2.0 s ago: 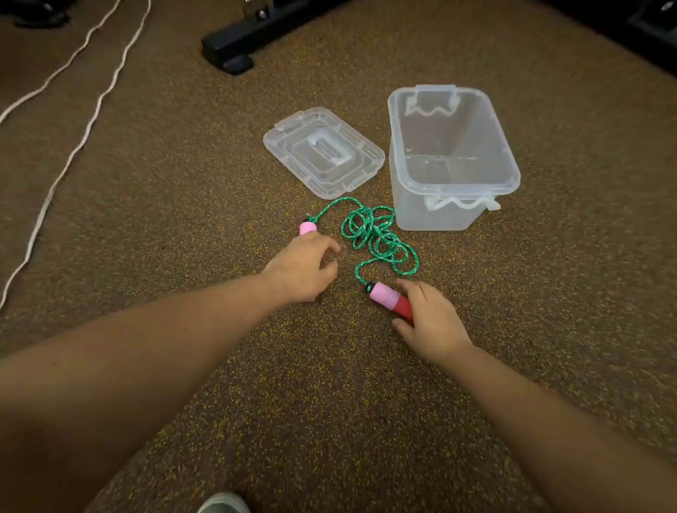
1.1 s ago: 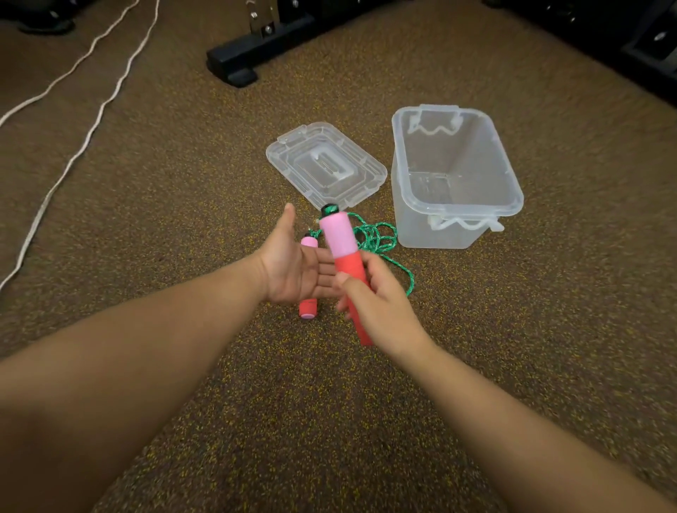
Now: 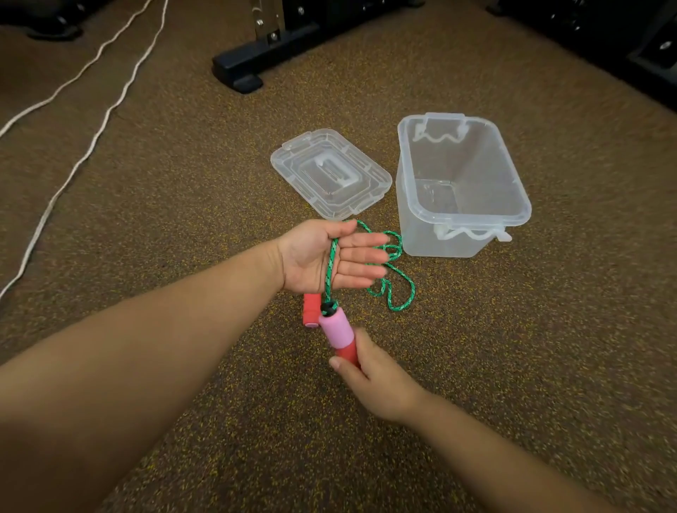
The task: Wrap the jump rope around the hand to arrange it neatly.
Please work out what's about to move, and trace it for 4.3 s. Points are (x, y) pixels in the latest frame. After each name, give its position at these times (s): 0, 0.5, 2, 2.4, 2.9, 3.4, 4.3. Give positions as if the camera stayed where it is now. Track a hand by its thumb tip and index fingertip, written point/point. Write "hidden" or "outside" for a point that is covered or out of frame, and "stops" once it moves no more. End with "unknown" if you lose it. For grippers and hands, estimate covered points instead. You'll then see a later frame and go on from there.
green jump rope with pink and red handles: (338, 275) (331, 278) (334, 273) (330, 262) (334, 286) (326, 281) (357, 269)
left hand: (354, 228)/(385, 249) (368, 258)/(377, 290) (367, 213)/(354, 232) (339, 190)/(362, 220) (378, 199)/(349, 238) (369, 240)/(352, 255) (366, 199)/(380, 217)
right hand: (328, 360)/(337, 343) (362, 283)/(340, 259) (368, 252)/(354, 277) (335, 270)/(337, 298) (390, 225)/(348, 245) (351, 262)/(352, 267) (376, 239)/(372, 247)

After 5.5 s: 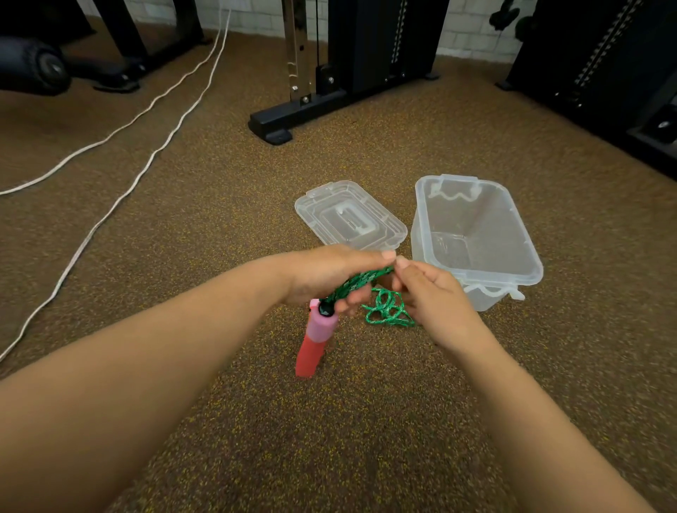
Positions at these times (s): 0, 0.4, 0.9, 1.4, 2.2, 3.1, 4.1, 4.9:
green jump rope with pink and red handles: (344, 301) (347, 297) (343, 285) (346, 296) (350, 296) (365, 323) (343, 293) (349, 289)
left hand: (395, 256)/(396, 293) (368, 247)/(362, 268) (336, 219)/(337, 237) (365, 253)/(362, 268) (359, 233)/(385, 246) (407, 282)/(404, 314) (371, 231)/(378, 268) (358, 212)/(373, 230)
right hand: (393, 256)/(393, 292) (391, 296)/(374, 296) (413, 310)/(405, 298) (379, 316)/(399, 269) (374, 321)/(372, 332) (422, 268)/(411, 301) (371, 281)/(361, 302) (382, 287)/(376, 316)

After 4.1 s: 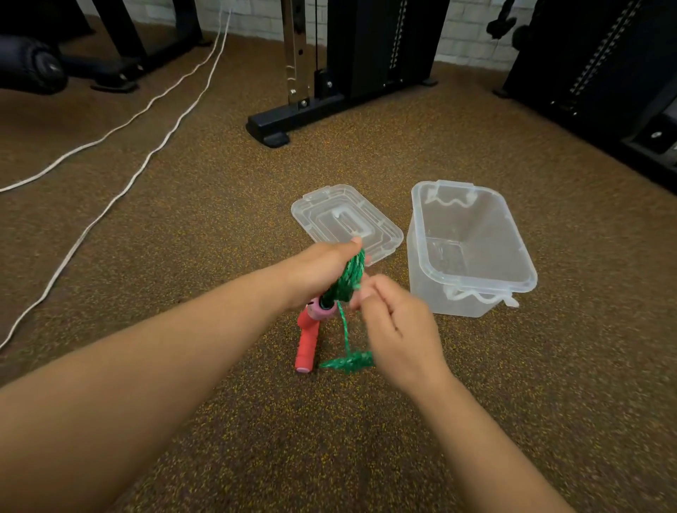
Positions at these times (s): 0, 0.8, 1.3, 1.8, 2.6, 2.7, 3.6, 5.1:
green jump rope with pink and red handles: (336, 299) (343, 295) (341, 295) (352, 321) (344, 296) (344, 299) (339, 267) (344, 308)
left hand: (366, 237)/(373, 274) (353, 217)/(368, 236) (374, 235)/(380, 279) (393, 269)/(374, 295) (369, 218)/(357, 272) (381, 227)/(379, 300) (355, 204)/(376, 223) (375, 277)/(370, 283)
right hand: (365, 288)/(355, 308) (376, 293)/(370, 323) (367, 284)/(365, 311) (397, 279)/(386, 311) (375, 270)/(365, 296) (388, 259)/(382, 288) (346, 307)/(346, 326) (370, 288)/(359, 288)

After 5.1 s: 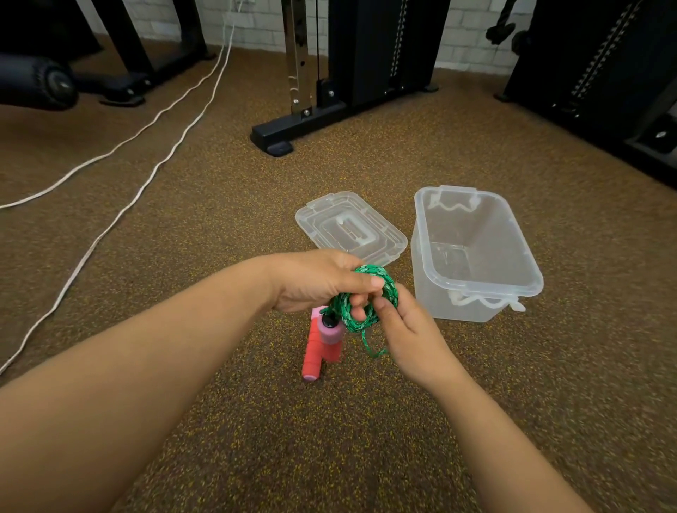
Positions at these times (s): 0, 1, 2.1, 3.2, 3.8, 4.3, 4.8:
green jump rope with pink and red handles: (349, 315) (332, 277) (368, 326) (336, 283) (372, 320) stops
left hand: (379, 284)/(375, 290) (344, 219)/(339, 233) (416, 257)/(421, 295) (338, 210)/(348, 246) (393, 241)/(400, 279) (406, 277)/(396, 287) (400, 279)/(370, 305)
right hand: (374, 294)/(364, 295) (387, 312)/(384, 308) (421, 247)/(418, 284) (319, 355)/(329, 360) (396, 267)/(402, 274) (384, 290)/(372, 284) (394, 285)/(370, 294)

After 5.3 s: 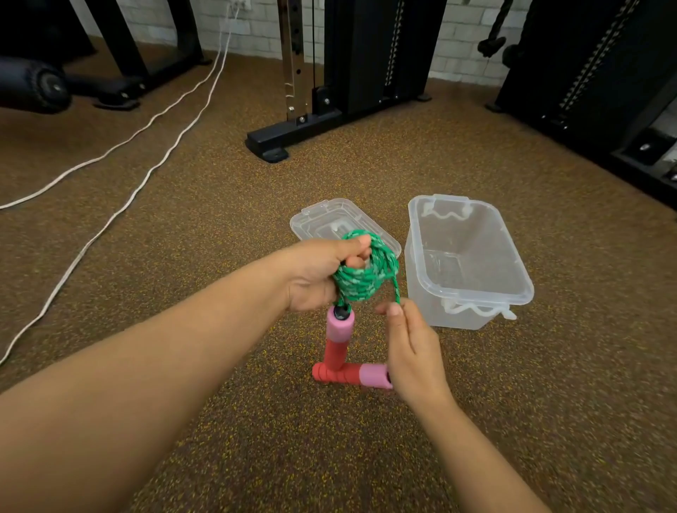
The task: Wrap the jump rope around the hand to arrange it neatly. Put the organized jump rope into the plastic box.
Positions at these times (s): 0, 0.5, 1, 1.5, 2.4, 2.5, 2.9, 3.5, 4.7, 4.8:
green jump rope with pink and red handles: (358, 294) (346, 257) (376, 317) (375, 327) (385, 306) (385, 302) (380, 304) (399, 299) (391, 279) (394, 280)
clear plastic box: (465, 261) (465, 261) (465, 261) (465, 261) (465, 261) (465, 261) (465, 261) (468, 261) (445, 328) (443, 330)
left hand: (371, 240)/(369, 255) (353, 224)/(343, 250) (406, 257)/(400, 289) (391, 294)/(388, 308) (386, 275)/(391, 274) (386, 270)/(389, 268) (380, 273)/(386, 271) (395, 273)/(405, 268) (410, 255)/(394, 243) (414, 257)/(398, 244)
right hand: (393, 305)/(375, 315) (326, 323)/(324, 319) (379, 270)/(377, 281) (365, 318)/(363, 297) (377, 329)/(375, 296) (364, 342)/(361, 315) (358, 348)/(365, 316) (518, 261)/(523, 248) (502, 363)/(492, 353) (498, 366)/(491, 355)

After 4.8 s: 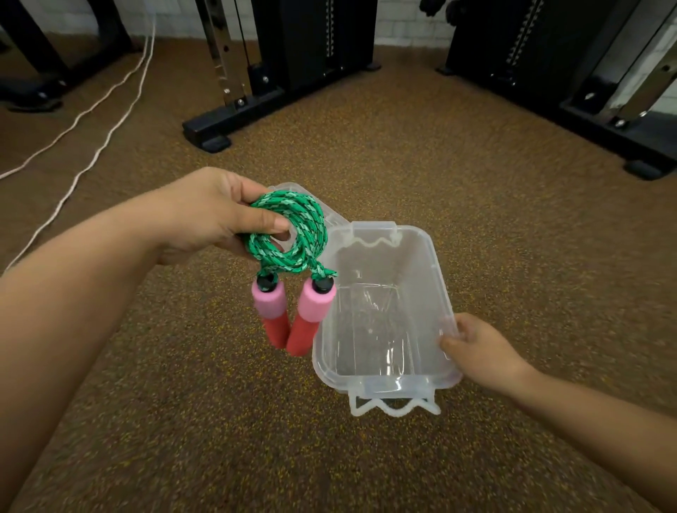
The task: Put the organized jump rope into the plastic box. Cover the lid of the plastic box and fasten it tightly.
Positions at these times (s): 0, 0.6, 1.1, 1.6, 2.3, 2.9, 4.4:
green jump rope with pink and red handles: (293, 267) (385, 224) (408, 208) (400, 234) (379, 311) (384, 316) (378, 329)
left hand: (296, 240)/(304, 226) (377, 183)/(387, 182) (403, 165)/(402, 163) (384, 184)/(387, 176) (377, 278)/(369, 273) (377, 290)/(368, 283) (287, 279)/(295, 258)
right hand: (440, 336)/(434, 327) (362, 318)/(368, 244) (369, 289)/(369, 269) (376, 299)/(369, 292) (369, 344)/(403, 310) (370, 356)/(368, 307) (263, 344)/(263, 302)

